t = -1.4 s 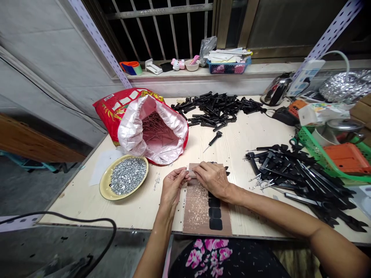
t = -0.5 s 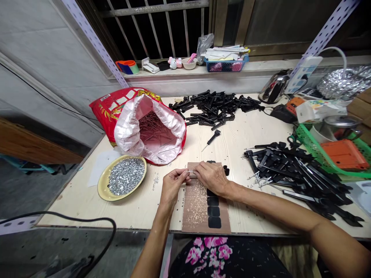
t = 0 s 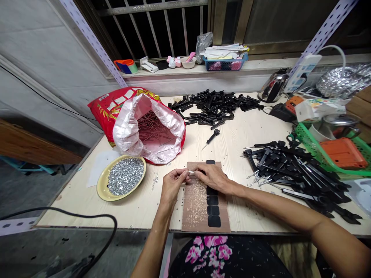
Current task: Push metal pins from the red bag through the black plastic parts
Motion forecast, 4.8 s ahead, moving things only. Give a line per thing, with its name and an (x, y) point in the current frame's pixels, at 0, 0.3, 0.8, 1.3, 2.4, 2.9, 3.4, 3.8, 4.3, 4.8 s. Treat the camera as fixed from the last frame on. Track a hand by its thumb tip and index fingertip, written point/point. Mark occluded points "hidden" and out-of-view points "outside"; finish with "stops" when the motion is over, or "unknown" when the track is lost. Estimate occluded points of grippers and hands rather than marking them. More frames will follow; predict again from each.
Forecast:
black plastic part with metal pin: (208, 173) (215, 173) (240, 182) (241, 161) (241, 176) (257, 162) hidden hidden hidden hidden
black plastic part with metal pin: (212, 137) (212, 137) (212, 137) (212, 137) (212, 137) (212, 137) (212, 137) (222, 140) (216, 154) (208, 152)
left hand: (189, 172)/(188, 172) (189, 169)/(194, 170) (200, 183)/(199, 169) (199, 183)/(199, 169) (200, 183)/(199, 169) (194, 183)/(195, 168) (173, 173)/(173, 168) (165, 169)/(164, 168) (168, 165)/(166, 164) (166, 156)/(167, 157)
right hand: (196, 172)/(195, 174) (205, 172)/(205, 173) (220, 179)/(221, 182) (222, 173)/(223, 178) (221, 182)/(222, 186) (247, 162)/(248, 162) (205, 145)/(204, 146) (206, 142)/(204, 141) (200, 157)/(197, 157) (191, 155)/(192, 157)

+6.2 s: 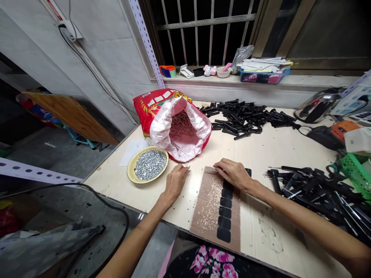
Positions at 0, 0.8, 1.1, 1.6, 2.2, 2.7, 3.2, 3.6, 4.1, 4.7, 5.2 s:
black plastic part with metal pin: (237, 171) (229, 175) (232, 176) (238, 176) (239, 179) (242, 181) (244, 180) (244, 181) (243, 186) (264, 186) (262, 182)
left hand: (188, 171)/(189, 170) (200, 167)/(199, 166) (203, 168)/(202, 167) (207, 169)/(206, 168) (211, 171)/(211, 170) (216, 173)/(213, 173) (217, 173)/(213, 172) (216, 173)/(214, 174) (220, 175)/(217, 176) (222, 183)/(224, 174) (218, 184)/(221, 172)
right hand: (217, 168)/(215, 168) (210, 171)/(205, 169) (212, 171)/(209, 170) (215, 172)/(214, 172) (219, 173)/(219, 175) (221, 176)/(220, 176) (225, 175)/(222, 178) (222, 177)/(222, 177) (224, 177)/(225, 180) (240, 178)/(240, 178) (240, 184)/(240, 188)

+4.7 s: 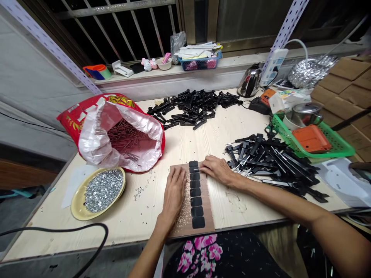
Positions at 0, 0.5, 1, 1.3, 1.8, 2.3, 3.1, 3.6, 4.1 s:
black plastic part with metal pin: (223, 166) (220, 164) (220, 156) (221, 161) (222, 172) (240, 163) hidden hidden hidden
left hand: (186, 180)/(187, 169) (184, 181)/(185, 169) (184, 181)/(185, 169) (184, 181)/(185, 169) (184, 181)/(185, 169) (180, 182)/(181, 169) (176, 181)/(177, 169) (172, 139)/(176, 141) (174, 141)/(178, 143)
right hand: (201, 168)/(202, 168) (202, 174)/(204, 177) (201, 173)/(203, 177) (201, 172)/(203, 176) (200, 181)/(203, 181) (229, 162)/(230, 164) (184, 124)/(184, 124) (176, 133)/(175, 135) (177, 141)/(173, 139)

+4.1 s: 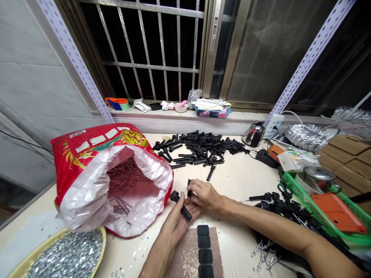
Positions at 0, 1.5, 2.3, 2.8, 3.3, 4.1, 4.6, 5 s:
bunch of black plastic parts: (181, 206) (183, 207) (189, 192) (190, 187) (184, 201) (136, 246) (143, 242) (138, 244)
left hand: (188, 194)/(193, 197) (193, 197)/(191, 198) (197, 186)/(195, 183) (200, 187)/(197, 185) (196, 201)/(193, 199) (153, 242)/(151, 241) (154, 243)/(152, 244) (151, 246)/(147, 241)
right hand: (190, 194)/(186, 189) (209, 176)/(210, 174) (210, 166)/(206, 165) (203, 163)/(203, 165) (208, 185)/(208, 171) (121, 200)/(123, 188) unknown

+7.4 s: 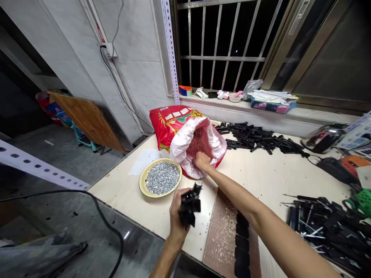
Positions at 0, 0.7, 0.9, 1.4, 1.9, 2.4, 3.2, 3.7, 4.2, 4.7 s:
bunch of black plastic parts: (190, 205) (190, 193) (193, 193) (199, 193) (190, 186) (200, 188) (184, 184) (192, 184) (188, 185) (188, 182)
left hand: (194, 199)/(191, 191) (197, 197)/(194, 182) (197, 197)/(196, 183) (197, 195)/(200, 188) (201, 192)/(196, 190) (206, 194)/(203, 187) (196, 190)/(194, 188) (202, 192)/(196, 182) (199, 190)/(192, 184) (199, 188)/(193, 181)
right hand: (195, 159)/(197, 159) (202, 166)/(203, 160) (198, 173)/(198, 169) unknown

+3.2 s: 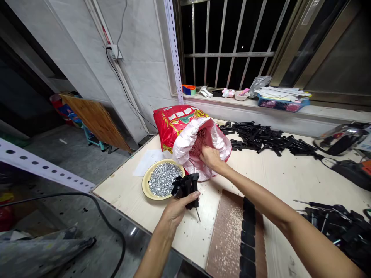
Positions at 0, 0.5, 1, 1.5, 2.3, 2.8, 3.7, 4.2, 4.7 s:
bunch of black plastic parts: (187, 188) (195, 188) (191, 188) (191, 185) (199, 183) (209, 174) (214, 167) (210, 169) (195, 169)
left hand: (199, 194)/(197, 191) (206, 196)/(199, 185) (202, 195)/(195, 187) (202, 192)/(196, 184) (213, 191)/(205, 181) (219, 180)/(214, 175) (220, 173)/(216, 171) (218, 169)/(212, 160) (211, 168)/(206, 173)
right hand: (203, 154)/(203, 153) (206, 170)/(205, 173) (193, 159)/(194, 159) (203, 160)/(199, 146) (212, 170)/(211, 160) (213, 175)/(204, 171) (220, 165)/(216, 165) (218, 174)/(216, 168) (236, 168)/(232, 165)

